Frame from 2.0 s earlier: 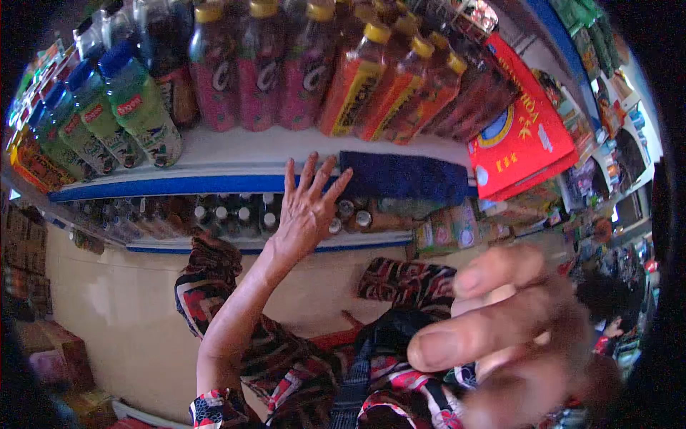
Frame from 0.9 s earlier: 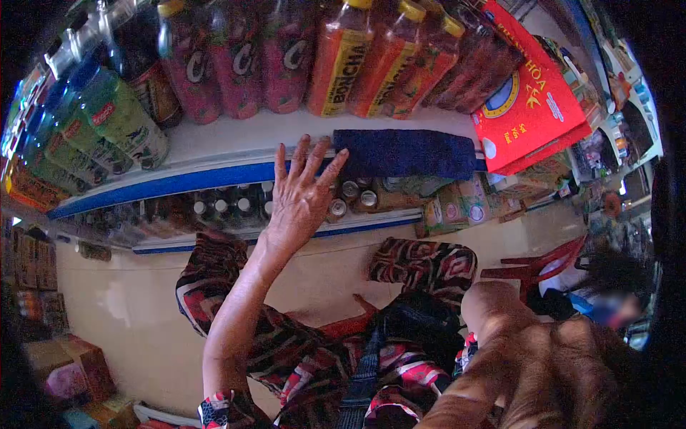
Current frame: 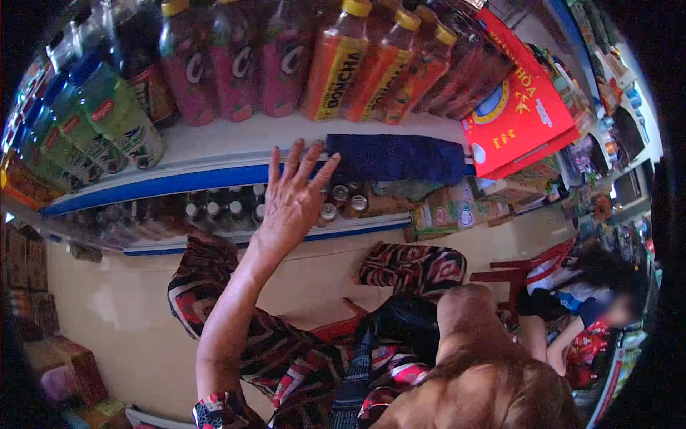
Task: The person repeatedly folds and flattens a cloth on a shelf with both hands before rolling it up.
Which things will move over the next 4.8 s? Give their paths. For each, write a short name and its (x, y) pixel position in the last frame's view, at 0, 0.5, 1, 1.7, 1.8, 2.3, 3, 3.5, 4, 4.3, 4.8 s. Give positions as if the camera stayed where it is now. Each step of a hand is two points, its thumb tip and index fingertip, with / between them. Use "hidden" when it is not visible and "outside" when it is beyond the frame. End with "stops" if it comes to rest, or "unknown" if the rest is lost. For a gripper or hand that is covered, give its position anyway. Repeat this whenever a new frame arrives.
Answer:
dark blue cloth: (397, 158) (397, 158) (397, 158) (335, 151) (320, 149) (243, 147) (259, 157) (276, 163) (277, 157) (286, 154) (287, 152)
left hand: (317, 196)/(337, 154) (315, 193)/(334, 154) (314, 193)/(334, 155) (319, 194)/(327, 153) (309, 193)/(312, 152) (224, 183)/(214, 138) (208, 189)/(220, 152) (220, 194)/(229, 161) (215, 183)/(217, 150) (218, 166)/(209, 149) (212, 155)/(197, 152)
right hand: outside (495, 300)/(466, 195) (409, 196)/(421, 157) (340, 181)/(352, 142) (323, 182)/(333, 141) (285, 188)/(267, 141) (338, 177)/(311, 157) (355, 181)/(332, 170) (366, 177)/(347, 153) (385, 153)/(378, 134) (376, 135)/(377, 116)

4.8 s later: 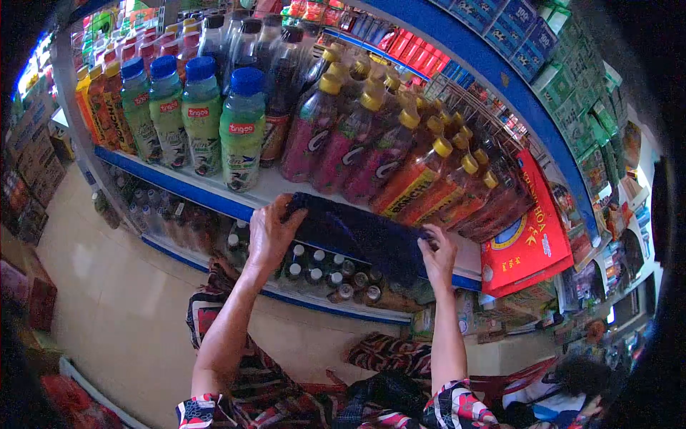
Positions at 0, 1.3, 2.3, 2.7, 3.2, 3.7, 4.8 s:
dark blue cloth: (358, 234) (358, 232) (356, 224) (351, 222) (352, 226) (360, 234) (351, 229)
left hand: (303, 211)/(289, 202) (289, 213)/(286, 202) (349, 260)/(359, 229) (342, 256)/(356, 231) (302, 235)/(322, 213) (303, 222)/(308, 210) (308, 212)/(307, 199)
right hand: (418, 242)/(423, 227) (423, 240)/(425, 249) (414, 235)/(422, 228) (384, 259)/(388, 233) (396, 264)/(395, 242) (418, 257)/(415, 243) (399, 234)/(398, 225)

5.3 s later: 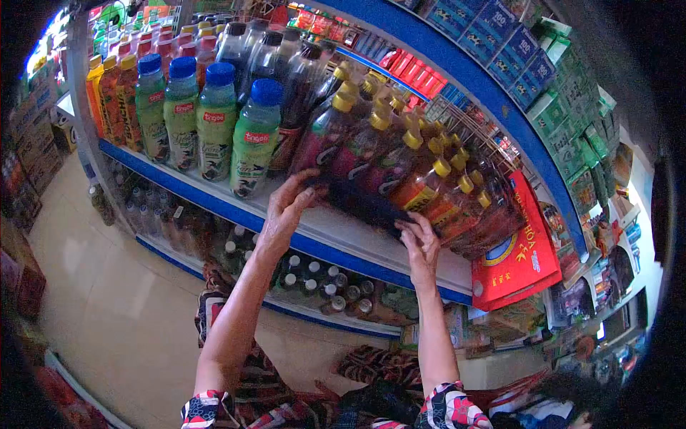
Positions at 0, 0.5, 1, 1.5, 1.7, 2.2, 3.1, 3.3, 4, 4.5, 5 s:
dark blue cloth: (362, 204) (374, 157) (385, 203) (386, 212) (391, 219) (352, 236) (342, 233) (344, 233) (344, 236) (368, 246) (404, 258)
left hand: (315, 193)/(316, 172) (310, 188)/(316, 161) (320, 211)/(322, 194) (319, 215)/(323, 202) (320, 218)/(324, 207) (297, 212)/(301, 201) (321, 250)/(330, 224) (315, 249)/(327, 222) (307, 240)/(318, 226) (324, 259)/(341, 238) (353, 277)/(374, 258)
right hand: (403, 232)/(408, 213) (433, 198)/(445, 172) (414, 241)/(418, 221) (444, 243)/(455, 222) (446, 246)/(461, 228) (408, 263)/(412, 250) (386, 266)/(393, 244) (364, 271)/(371, 244) (374, 270)/(372, 250) (403, 277)/(398, 259) (439, 281)/(432, 269)

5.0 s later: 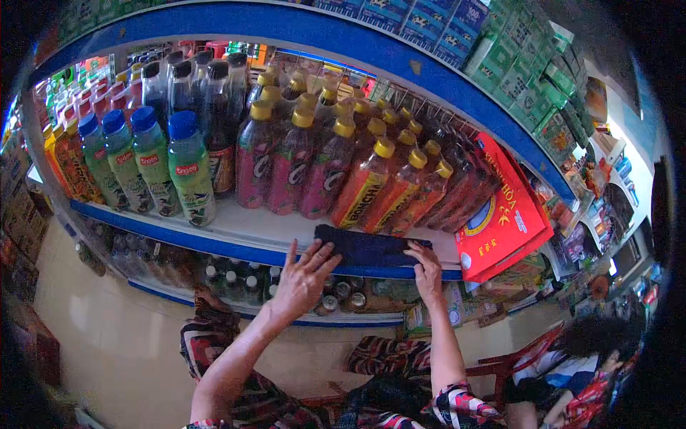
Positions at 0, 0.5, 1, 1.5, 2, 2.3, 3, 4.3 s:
dark blue cloth: (373, 249) (406, 250) (407, 261) (403, 286) (391, 297) (386, 291) (374, 287) (331, 278)
left hand: (322, 278)/(338, 256) (366, 283)/(384, 260) (361, 276)/(377, 256) (367, 284)/(375, 271) (340, 282)/(340, 282) (345, 270)/(350, 266) (325, 260)/(335, 259) (320, 283)/(323, 271)
right hand: (419, 264)/(407, 253) (445, 259)/(436, 245) (445, 282)/(439, 268) (439, 300)/(441, 291) (434, 298)/(434, 291) (434, 283)/(431, 282) (426, 280)/(422, 272) (372, 273)/(365, 262)

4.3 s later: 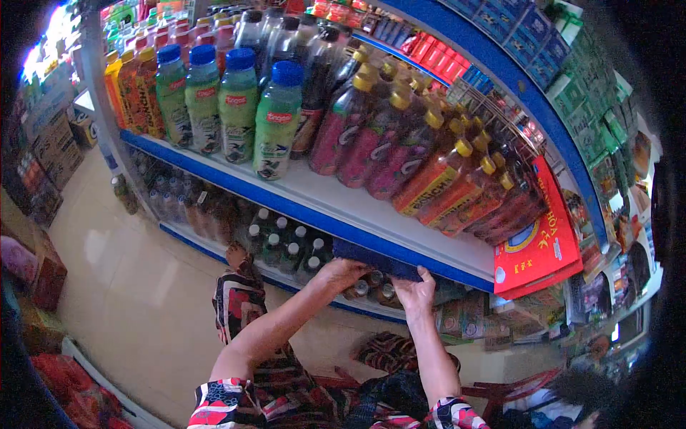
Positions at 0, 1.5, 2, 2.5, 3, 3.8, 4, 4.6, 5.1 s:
dark blue cloth: (377, 261) (296, 230) (284, 233) (344, 202) (341, 206) (359, 213) (371, 217) (407, 231) (437, 246)
left hand: (365, 264)/(370, 253) (242, 195)/(255, 191) (242, 205)/(245, 201) (285, 182)/(269, 160) (329, 216)/(327, 191) (350, 235)/(351, 208) (359, 245)/(364, 218) (354, 247)/(365, 223) (388, 272)/(403, 247)
right hand: (419, 264)/(413, 253) (330, 244)/(324, 237) (338, 256)/(329, 247) (400, 232)/(394, 222) (392, 242)/(397, 214) (385, 258)/(390, 230) (396, 261)/(401, 235) (432, 267)/(436, 249) (463, 272)/(462, 260)

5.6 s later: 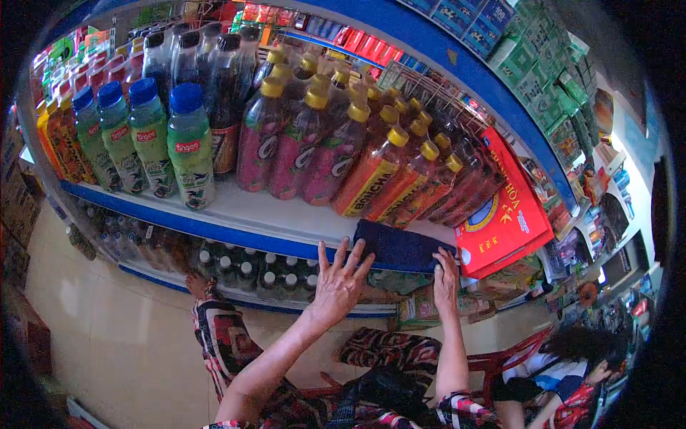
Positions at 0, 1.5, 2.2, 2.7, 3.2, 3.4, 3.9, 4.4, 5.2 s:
dark blue cloth: (404, 247) (367, 241) (332, 235) (303, 229) (296, 232) (300, 236) (317, 246) (314, 241) (316, 239)
left hand: (356, 282)/(371, 255) (351, 273)/(360, 246) (319, 259)/(320, 231) (284, 248)/(280, 221) (275, 264)/(276, 223) (263, 258)/(270, 223) (245, 241)/(237, 215) (254, 226)/(230, 196) (266, 220)/(261, 206)
right hand: (438, 267)/(435, 257) (358, 272)/(380, 241) (330, 275)/(345, 238) (312, 277)/(318, 237) (362, 266)/(358, 241) (371, 264)/(369, 245) (393, 251)/(389, 241) (392, 244)/(386, 239) (382, 246)/(389, 233)

